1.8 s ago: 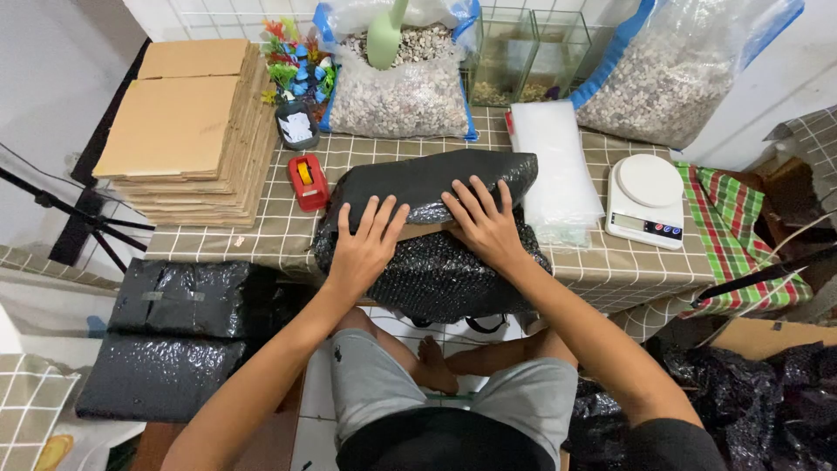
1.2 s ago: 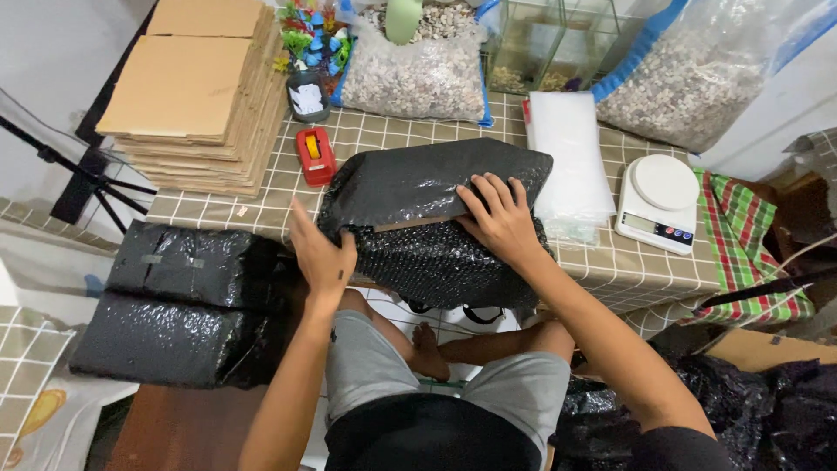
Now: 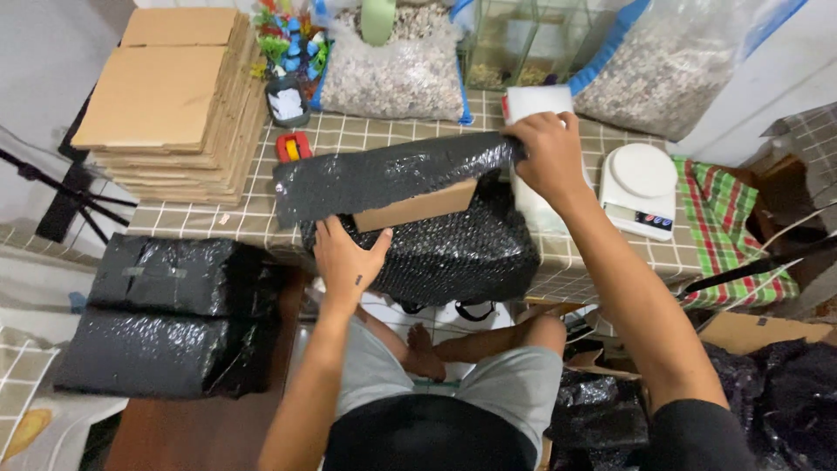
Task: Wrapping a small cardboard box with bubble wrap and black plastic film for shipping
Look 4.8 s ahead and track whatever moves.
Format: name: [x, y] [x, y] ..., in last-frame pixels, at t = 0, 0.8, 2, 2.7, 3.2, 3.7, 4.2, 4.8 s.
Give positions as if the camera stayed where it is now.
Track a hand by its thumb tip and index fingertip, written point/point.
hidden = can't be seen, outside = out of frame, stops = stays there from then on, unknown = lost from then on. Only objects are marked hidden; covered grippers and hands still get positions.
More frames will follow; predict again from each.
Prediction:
small brown cardboard box: [413, 207] [413, 207] [409, 168] [407, 196] [406, 216] [405, 206] [407, 196] [412, 192]
black bubble wrap sheet: [412, 209] [413, 168] [405, 189] [400, 209] [408, 208] stops
left hand: [387, 236]/[343, 220] [368, 231]/[345, 205] [414, 114]/[420, 101] [405, 202]/[412, 201] [372, 212]/[380, 164] [372, 222]/[330, 202] [375, 218]/[338, 173] [378, 215]/[341, 183]
right hand: [523, 159]/[506, 134] [483, 185]/[491, 166] [419, 221]/[417, 157] [449, 224]/[439, 191] [459, 222]/[458, 171] [454, 217]/[474, 221] [458, 206]/[477, 217] [461, 206]/[480, 213]

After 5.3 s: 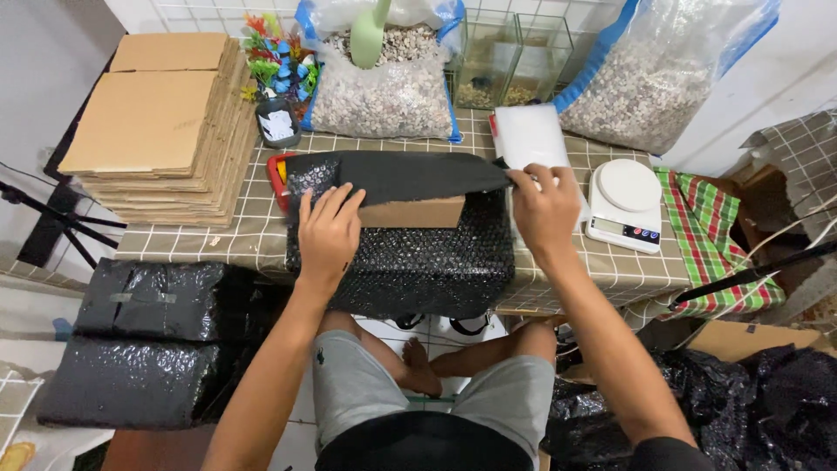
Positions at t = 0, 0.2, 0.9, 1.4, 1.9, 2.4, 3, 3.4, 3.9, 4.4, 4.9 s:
small brown cardboard box: [408, 211] [408, 214] [393, 222] [399, 221] hidden hidden hidden hidden hidden hidden hidden
black bubble wrap sheet: [400, 222] [401, 224] [396, 218] [399, 225] [396, 229] [402, 237] [403, 243] [400, 244] [406, 246] [390, 244] [391, 245]
left hand: [350, 207]/[363, 194] [350, 211]/[362, 201] [342, 217]/[350, 207] [360, 224]/[370, 148] [373, 260]/[362, 167] [374, 258]/[393, 189] [379, 257]/[395, 216] [382, 259]/[395, 220] [379, 272]/[394, 227] [408, 346]/[389, 323] [401, 327]/[398, 311]
right hand: [522, 181]/[511, 175] [516, 189]/[509, 182] [431, 231]/[422, 198] [425, 199]/[427, 140] [424, 237]/[425, 165] [455, 253]/[429, 202] [452, 243]/[429, 233] [494, 267]/[485, 224] [454, 268]/[425, 190] [404, 268]/[417, 185] [402, 262]/[392, 195]

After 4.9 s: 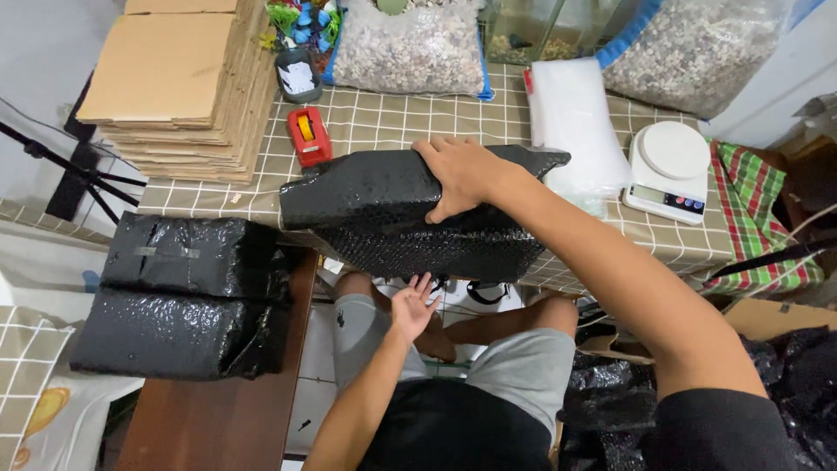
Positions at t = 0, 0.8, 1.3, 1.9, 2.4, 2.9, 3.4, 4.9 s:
black bubble wrap sheet: [416, 207] [411, 218] [421, 206] [421, 218] [424, 262] [424, 260] [416, 183] [421, 199]
left hand: [418, 293]/[416, 277] [409, 294]/[386, 286] [363, 251]/[331, 236] [336, 264]/[332, 280] [326, 294]/[294, 267] [306, 269]/[311, 223] [285, 166]/[280, 208] [456, 221]/[415, 161]
right hand: [427, 225]/[419, 153] [420, 241]/[406, 138] [536, 261]/[553, 255] [521, 288]/[530, 281] [560, 294]/[548, 303] [594, 242]/[584, 210] [564, 132]/[553, 154] [432, 160]/[436, 170]

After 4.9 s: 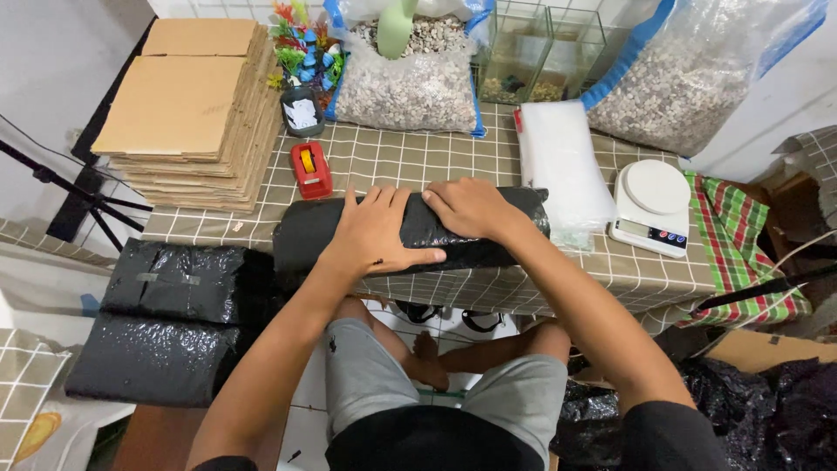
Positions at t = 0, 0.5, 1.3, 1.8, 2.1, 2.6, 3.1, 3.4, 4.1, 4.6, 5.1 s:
black bubble wrap sheet: [413, 232] [411, 230] [418, 206] [427, 200] [430, 190] [425, 204] [425, 236] [422, 241] [426, 209] [435, 221] [428, 239]
left hand: [446, 254]/[408, 197] [432, 266]/[416, 192] [411, 240]/[421, 164] [415, 231]/[427, 159] [414, 219]/[425, 150] [409, 236]/[424, 165] [408, 260]/[427, 224] [413, 258]/[425, 238] [442, 271]/[437, 210] [425, 237]/[421, 194] [422, 260]/[414, 206]
right hand: [424, 196]/[429, 204] [423, 187]/[429, 166] [457, 241]/[442, 166] [455, 236]/[451, 162] [455, 222]/[450, 151] [446, 241]/[446, 159] [427, 171]/[450, 185] [409, 176]/[416, 188] [427, 192]/[454, 188] [421, 210]/[445, 200] [449, 266]/[445, 199]

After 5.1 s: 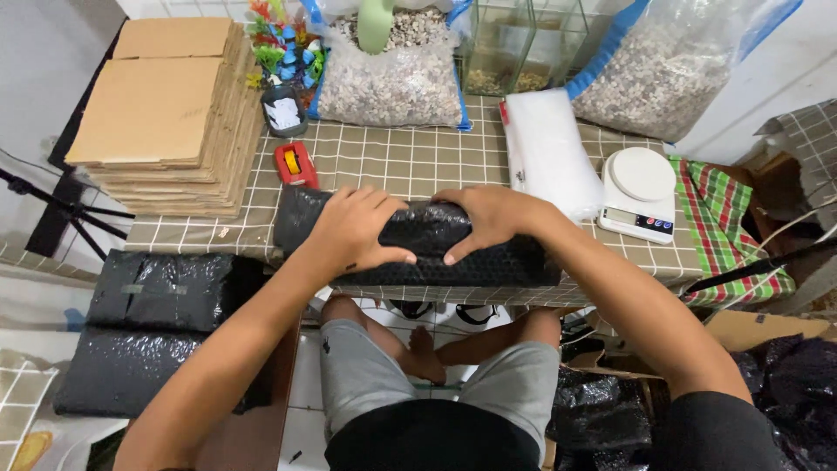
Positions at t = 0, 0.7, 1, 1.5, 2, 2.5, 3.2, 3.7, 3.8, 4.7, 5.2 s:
black bubble wrap sheet: [418, 239] [415, 199] [412, 196] [412, 196] [411, 196] [417, 198] [411, 197] [404, 193] stops
left hand: [413, 262]/[403, 207] [400, 223]/[398, 206] [402, 233]/[387, 209] [368, 226]/[364, 225] [368, 217]/[359, 206] [428, 205]/[416, 200] [424, 206]/[427, 184] [252, 158]/[244, 143] [253, 166]/[248, 158] [288, 177]/[288, 179] [294, 145]/[286, 163]
right hand: [440, 267]/[434, 198] [447, 222]/[455, 209] [453, 222]/[465, 219] [459, 220]/[473, 221] [461, 208]/[471, 208] [463, 209]/[472, 209] [433, 203]/[438, 200] [431, 208]/[434, 198] stops

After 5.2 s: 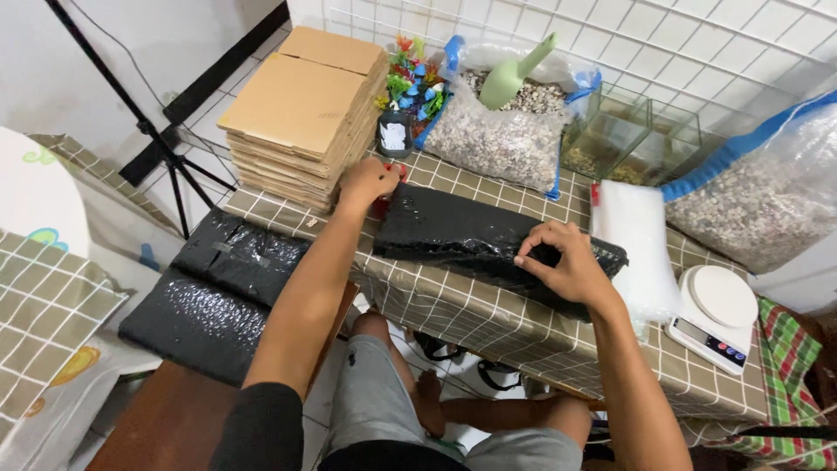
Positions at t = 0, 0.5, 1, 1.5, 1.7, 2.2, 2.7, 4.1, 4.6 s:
red tape dispenser: [388, 187] [389, 181] [373, 192] [373, 177] [375, 176] [379, 180] [376, 177] [388, 184] [388, 184]
piece of clear tape: hidden hidden hidden hidden hidden hidden hidden [507, 276] [524, 260]
left hand: [398, 168]/[382, 180] [399, 167]/[385, 155] [394, 173]/[376, 164] [372, 197]/[352, 189] [378, 200]/[355, 192] [374, 184]/[365, 188] [373, 179]/[367, 180] [499, 277]/[505, 271] [520, 264]/[522, 261]

